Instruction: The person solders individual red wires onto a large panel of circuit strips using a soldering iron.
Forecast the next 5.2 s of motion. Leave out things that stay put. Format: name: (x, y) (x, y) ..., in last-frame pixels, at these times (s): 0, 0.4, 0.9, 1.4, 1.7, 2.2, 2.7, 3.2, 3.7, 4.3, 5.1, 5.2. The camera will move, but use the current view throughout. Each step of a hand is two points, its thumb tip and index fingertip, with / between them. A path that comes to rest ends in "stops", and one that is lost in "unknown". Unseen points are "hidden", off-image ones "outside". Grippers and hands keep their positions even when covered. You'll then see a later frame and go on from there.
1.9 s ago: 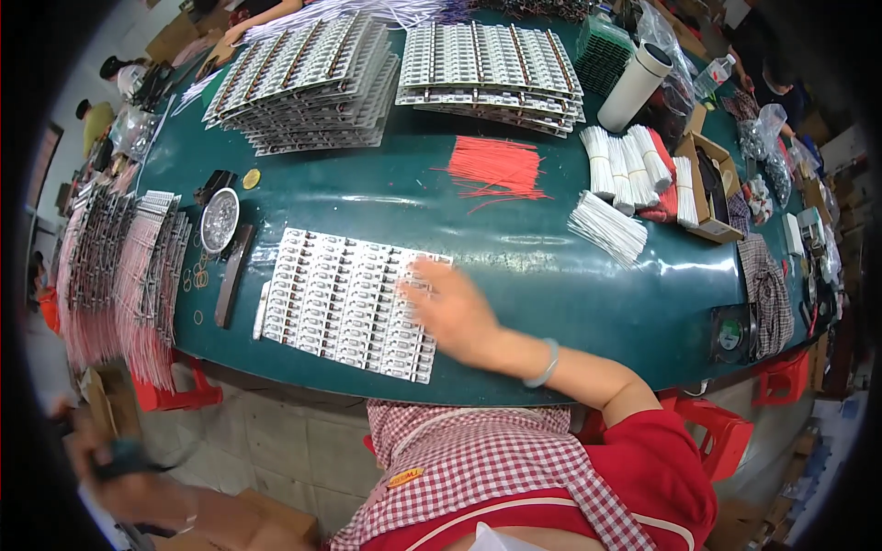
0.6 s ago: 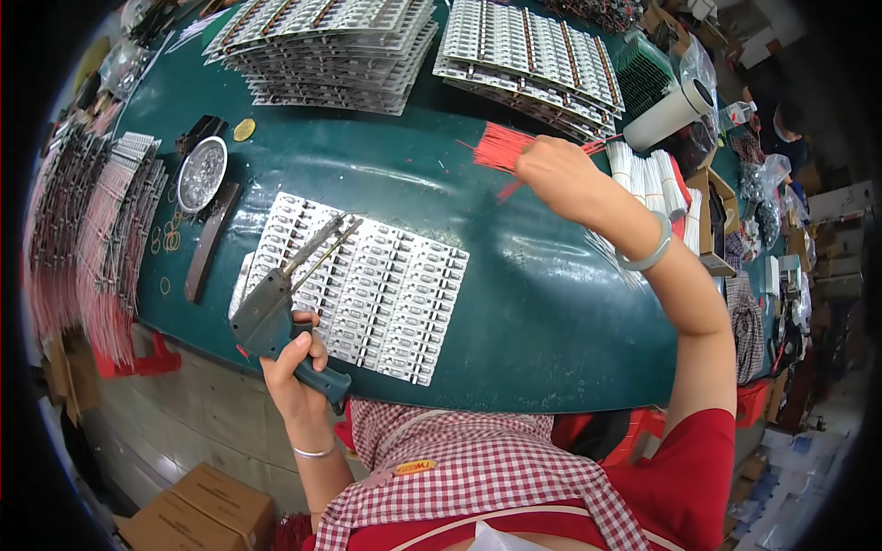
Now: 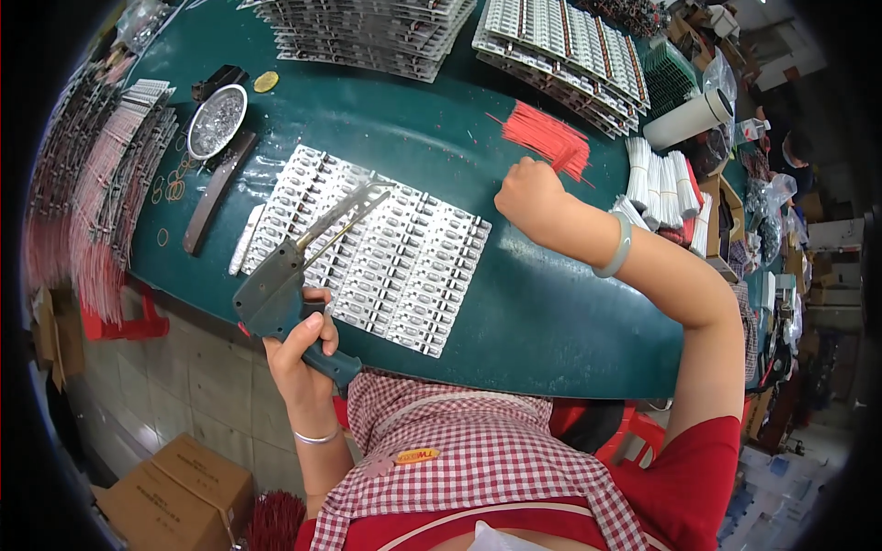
dark green soldering gun: (273, 289) (305, 277) (317, 268) (324, 275) (358, 282) (413, 309) (425, 314) (387, 323) (406, 332) (420, 332) (401, 343) (403, 344)
small bunch of red wires: (553, 171) (577, 205) (586, 199) (580, 213) (544, 247) (534, 250) (534, 252) (534, 252) (530, 256) (530, 258) stops
left hand: (314, 315)/(297, 278) (344, 304)/(326, 265) (358, 298)/(340, 261) (369, 306)/(348, 268) (400, 314)/(371, 271) (436, 331)/(425, 319) (440, 329)/(434, 320) (422, 344)/(405, 315) (430, 347)/(420, 333) (433, 344)/(429, 334) (424, 355)/(415, 340) (425, 356)/(416, 340)
right hand: (534, 216)/(529, 211) (545, 233)/(544, 223) (552, 218)/(548, 214) (540, 230)/(537, 224) (518, 242)/(509, 229) (507, 255)/(501, 232) (505, 259)/(501, 232) (504, 256)/(501, 233) (502, 264)/(499, 241) (504, 266)/(499, 241) (501, 269)/(498, 247) (501, 271)/(496, 250)

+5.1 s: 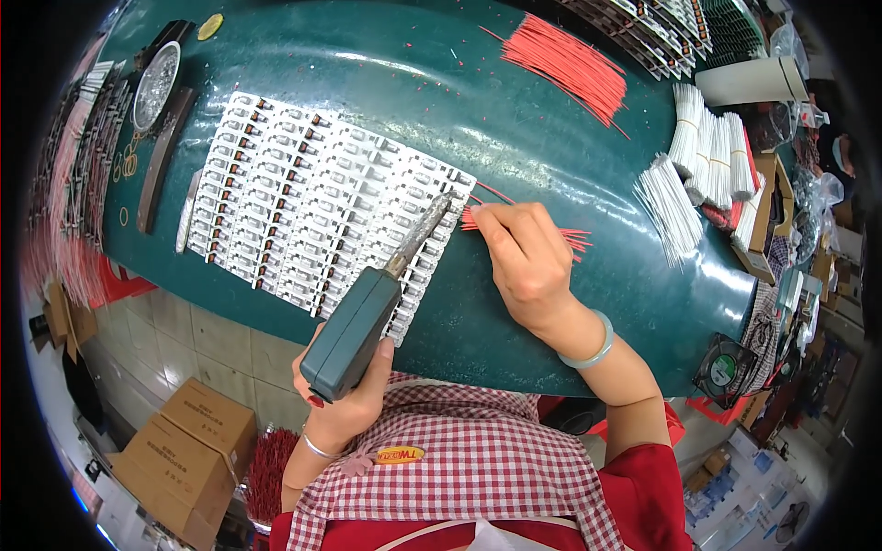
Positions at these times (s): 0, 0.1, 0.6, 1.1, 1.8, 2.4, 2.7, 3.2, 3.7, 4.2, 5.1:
dark green soldering gun: (356, 328) (357, 329) (371, 332) (351, 342) (367, 345) (356, 357) (362, 357) (350, 367) (359, 368) (346, 379) (354, 380)
small bunch of red wires: (526, 229) (526, 231) (525, 230) (524, 233) (519, 243) (516, 252) (515, 254) (514, 253) (506, 263) (507, 264) (501, 274)
left hand: (383, 342)/(372, 324) (384, 343)/(373, 326) (388, 346)/(381, 331) (381, 353)/(368, 334) (384, 360)/(376, 344) (380, 367)/(367, 347) (383, 368)/(373, 351) (377, 374)/(364, 356) (378, 377)/(369, 360) (373, 381)/(361, 363) (373, 387)/(364, 371)
right hand: (490, 236)/(486, 208) (490, 238)/(484, 211) (488, 239)/(482, 213) (487, 245)/(480, 218) (483, 252)/(476, 223) (481, 255)/(469, 235) (480, 257)/(467, 235) (477, 263)/(470, 236) (474, 270)/(461, 249) (475, 271)/(462, 248) (470, 283)/(454, 260)

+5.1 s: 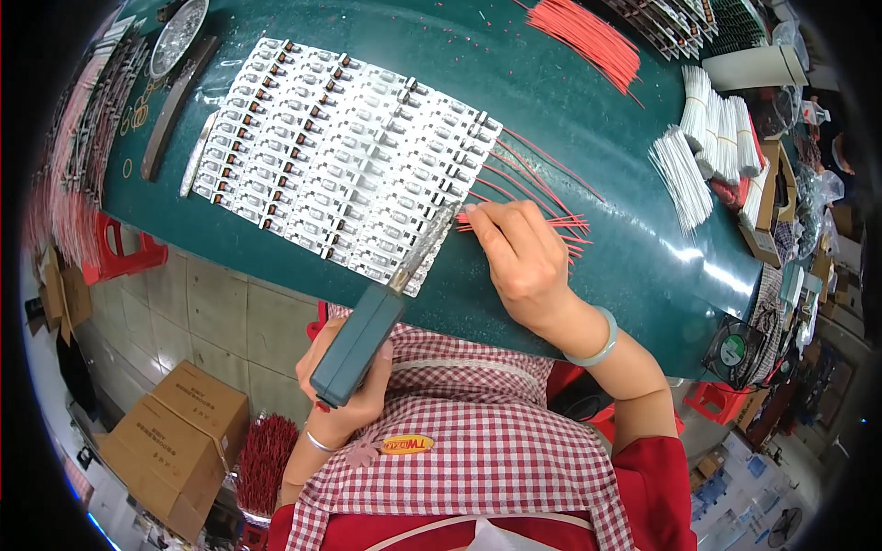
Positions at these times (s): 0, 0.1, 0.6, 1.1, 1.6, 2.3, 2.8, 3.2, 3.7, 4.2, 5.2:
dark green soldering gun: (361, 340) (351, 346) (359, 345) (369, 347) (351, 358) (358, 363) (352, 366) (362, 367) (350, 373) (356, 376) (349, 381)
small bunch of red wires: (524, 226) (524, 228) (518, 236) (517, 238) (513, 247) (510, 250) (506, 258) (506, 260) (504, 261) (499, 272) (494, 283)
left hand: (381, 349)/(373, 330) (379, 353)/(367, 332) (380, 355)/(370, 334) (384, 353)/(377, 338) (374, 361)/(362, 341) (378, 364)/(369, 349) (374, 369)/(364, 353) (376, 369)/(370, 358) (371, 379)/(361, 362) (374, 379)/(365, 367) (368, 384)/(358, 369)
right hand: (490, 236)/(477, 207) (488, 237)/(479, 208) (486, 246)/(477, 218) (482, 248)/(472, 220) (480, 254)/(469, 231) (478, 258)/(464, 234) (474, 264)/(460, 243) (471, 270)/(457, 246) (473, 270)/(458, 247) (467, 280)/(452, 258) (461, 289)/(446, 269)

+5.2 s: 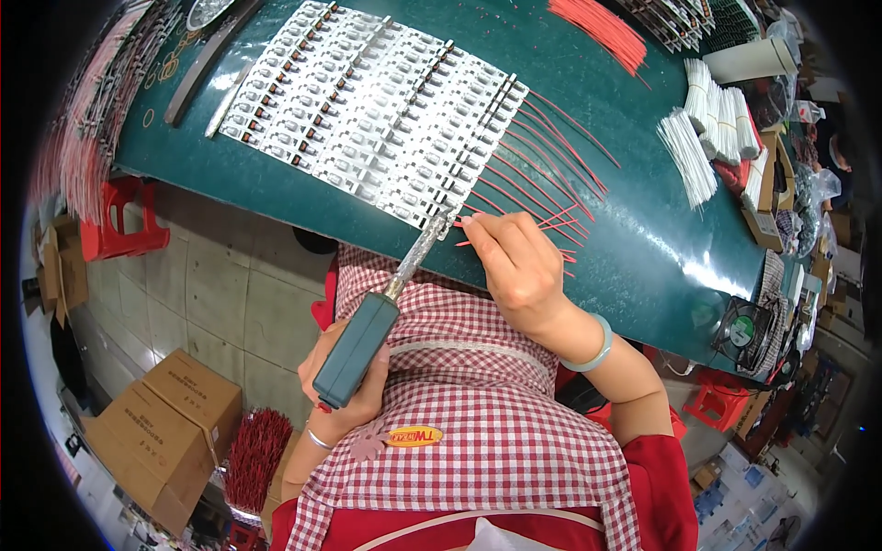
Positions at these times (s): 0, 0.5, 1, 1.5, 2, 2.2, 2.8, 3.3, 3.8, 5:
dark green soldering gun: (358, 346) (368, 345) (352, 355) (364, 355) (320, 354) (300, 330) (297, 261) (317, 237) (302, 252) (413, 206)
small bunch of red wires: (518, 236) (517, 237) (516, 242) (512, 247) (516, 250) (564, 266) (595, 45) hidden hidden hidden
small bunch of white wires: hidden hidden hidden hidden hidden hidden hidden (686, 156) (685, 149) (578, 137)
left hand: (379, 351)/(369, 332) (382, 348)/(378, 335) (375, 360)/(364, 341) (381, 355)/(373, 342) (360, 360)/(334, 329) (351, 340)/(320, 305) (345, 278)/(318, 249) (367, 266)/(341, 229) (354, 276)/(331, 236) (444, 231)/(434, 208)
right hand: (484, 244)/(472, 217) (483, 246)/(471, 220) (480, 250)/(470, 226) (479, 254)/(467, 229) (481, 256)/(469, 231) (535, 267)/(523, 241) (575, 57)/(571, 39) (673, 161)/(674, 145) (683, 153)/(680, 139) (547, 138)/(540, 110)

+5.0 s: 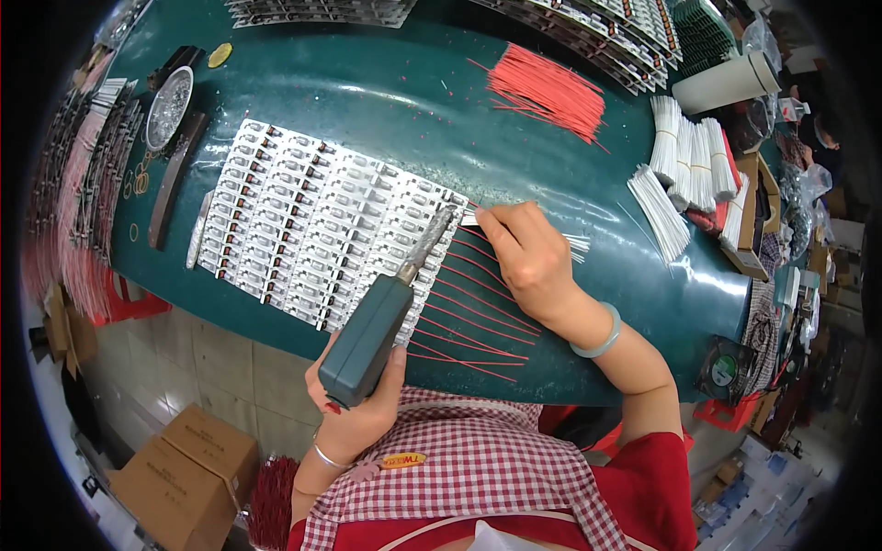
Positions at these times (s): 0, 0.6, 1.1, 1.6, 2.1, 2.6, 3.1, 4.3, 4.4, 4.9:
dark green soldering gun: (369, 335) (390, 331) (372, 347) (379, 346) (384, 345) (374, 356) (373, 362) (366, 372) (369, 372) (379, 369)
small bunch of white wires: (526, 233) (526, 237) (525, 237) (520, 245) (521, 247) (521, 245) (516, 254) (510, 266) stops
left hand: (399, 352)/(387, 335) (409, 342)/(401, 333) (395, 359)/(386, 339) (399, 358)/(391, 343) (402, 359)/(395, 348) (396, 365)/(387, 350) (392, 373)/(383, 356) (390, 380)/(379, 364) (390, 381)/(381, 365) (395, 380)/(390, 369)
right hand: (496, 236)/(484, 212) (491, 247)/(484, 215) (491, 247)/(484, 215) (490, 254)/(479, 224) (486, 258)/(478, 224) (486, 257)/(478, 223) (482, 265)/(475, 236) (479, 276)/(468, 247) stops

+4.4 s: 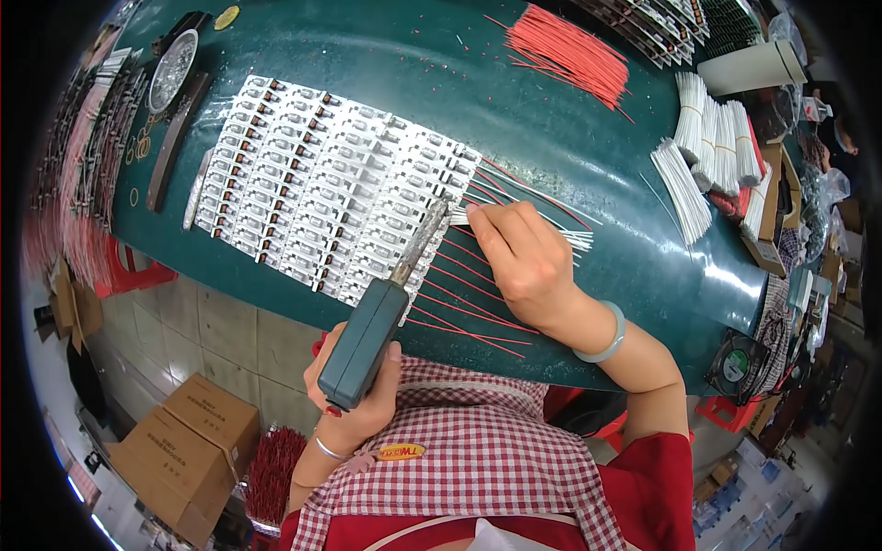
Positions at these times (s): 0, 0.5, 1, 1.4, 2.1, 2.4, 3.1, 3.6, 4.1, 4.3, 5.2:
dark green soldering gun: (367, 339) (378, 337) (360, 352) (371, 346) (360, 358) (365, 358) (359, 366) (364, 363) (358, 370) (355, 373) (353, 383)
small bunch of white wires: (524, 230) (526, 231) (524, 228) (519, 242) (519, 242) (513, 254) (511, 255) (506, 265) (507, 265) (507, 265) (500, 277)
left hand: (389, 349)/(380, 332) (395, 349)/(390, 337) (385, 361)/(374, 342) (389, 360)/(381, 342) (384, 367)/(374, 348) (385, 369)/(373, 350) (381, 373)/(372, 356) (382, 374)/(373, 359) (380, 379)/(371, 364) (377, 381)/(368, 362) (376, 388)/(366, 373)
right hand: (490, 241)/(479, 207) (488, 242)/(476, 208) (489, 242)/(475, 210) (485, 251)/(473, 219) (486, 252)/(472, 221) (481, 265)/(466, 233) (477, 263)/(465, 233) (471, 270)/(461, 243) (472, 270)/(460, 243) (474, 273)/(462, 246) (468, 285)/(454, 257)

